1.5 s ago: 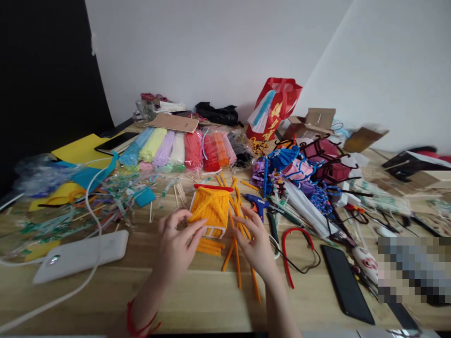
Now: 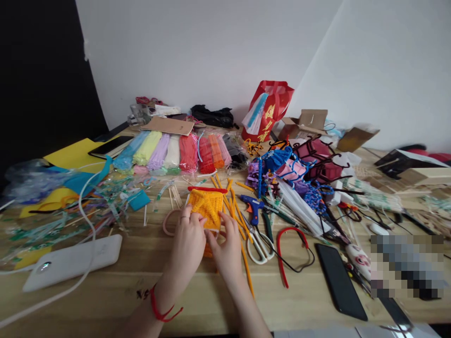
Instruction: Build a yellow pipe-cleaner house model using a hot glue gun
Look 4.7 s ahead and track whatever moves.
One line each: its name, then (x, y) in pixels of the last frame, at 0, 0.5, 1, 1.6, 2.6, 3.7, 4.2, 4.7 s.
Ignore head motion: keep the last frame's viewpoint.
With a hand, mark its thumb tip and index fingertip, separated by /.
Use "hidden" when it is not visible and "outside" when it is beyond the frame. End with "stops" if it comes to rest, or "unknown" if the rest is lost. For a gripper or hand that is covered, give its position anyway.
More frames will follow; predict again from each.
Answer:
yellow pipe-cleaner house model with red base: (206, 209) (206, 209) (198, 211) (201, 213) (199, 214) stops
left hand: (201, 218)/(203, 220) (203, 222)/(205, 221) (218, 254)/(226, 247) (198, 203)/(210, 189) (209, 191)/(208, 193) (188, 213)/(183, 185) (192, 215)/(188, 187) (189, 215)/(189, 188)
right hand: (210, 231)/(218, 214) (211, 231)/(218, 214) (224, 210)/(225, 194) (215, 219)/(210, 200) (218, 215)/(218, 199) (216, 222)/(218, 204) (214, 222)/(220, 205) (210, 221)/(205, 217)

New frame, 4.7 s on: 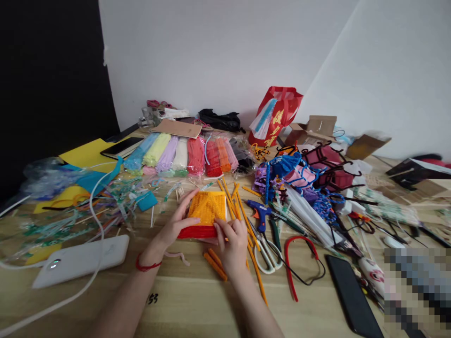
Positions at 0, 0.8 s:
right hand: (218, 225)/(214, 221) (270, 215)/(268, 218)

